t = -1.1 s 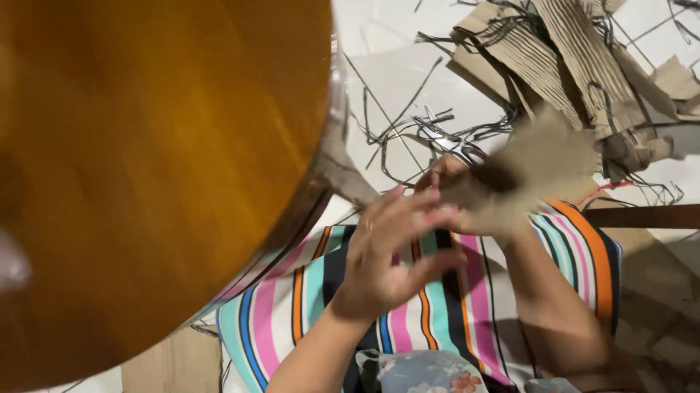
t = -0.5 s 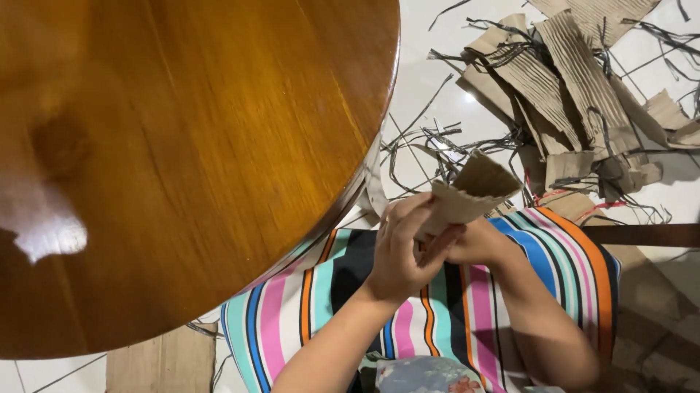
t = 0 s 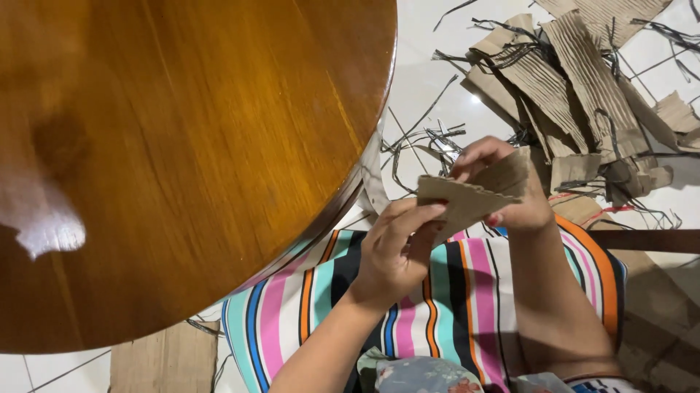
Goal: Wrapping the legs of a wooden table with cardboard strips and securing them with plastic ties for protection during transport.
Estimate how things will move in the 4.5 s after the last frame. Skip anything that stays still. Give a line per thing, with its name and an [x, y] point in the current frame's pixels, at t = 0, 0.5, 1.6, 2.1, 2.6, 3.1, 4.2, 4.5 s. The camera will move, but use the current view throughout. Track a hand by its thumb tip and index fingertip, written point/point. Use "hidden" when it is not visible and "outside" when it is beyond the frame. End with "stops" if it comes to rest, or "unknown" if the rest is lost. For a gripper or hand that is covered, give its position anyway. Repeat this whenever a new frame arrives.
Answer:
brown corrugated cardboard piece: [472, 196] [447, 189] [377, 189] [377, 187] [375, 176] [380, 167] [380, 185] [383, 187]
left hand: [439, 220]/[441, 203] [439, 231]/[423, 201] [354, 214]/[331, 201] [341, 205]/[336, 197] [371, 205]/[387, 188] [381, 197]/[388, 190] [370, 197]/[357, 195] [362, 208]/[355, 203]
right hand: [484, 226]/[463, 160] [472, 210]/[486, 203] [386, 184]/[393, 156] [362, 205]/[388, 167] [406, 186]/[390, 162] [403, 198]/[405, 196] [363, 205]/[369, 165] [361, 207]/[360, 171]

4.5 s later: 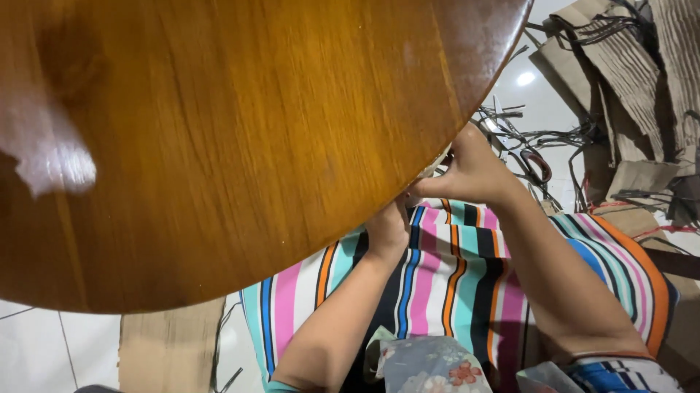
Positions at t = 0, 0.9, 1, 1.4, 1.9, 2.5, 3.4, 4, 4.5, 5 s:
black plastic tie: hidden [399, 218] [405, 219] [431, 213] [431, 217] [445, 189] [457, 187] [457, 203] [464, 181] [457, 175]
left hand: [396, 183]/[389, 176] [412, 256]/[418, 243] [420, 257]/[427, 241] [452, 255]/[459, 237] [446, 260]/[424, 250] [456, 205]/[440, 195] [443, 213]/[453, 148] [421, 190]/[432, 170] [446, 185]/[442, 171] [448, 191]/[441, 172]
right hand: [401, 184]/[407, 143] [403, 160]/[422, 140] [402, 157]/[440, 118] [433, 202]/[452, 189] [434, 204]/[422, 202] [502, 186]/[467, 205] [476, 226]/[479, 255] [496, 212]/[502, 246] [494, 201]/[489, 193] [459, 228]/[462, 214]

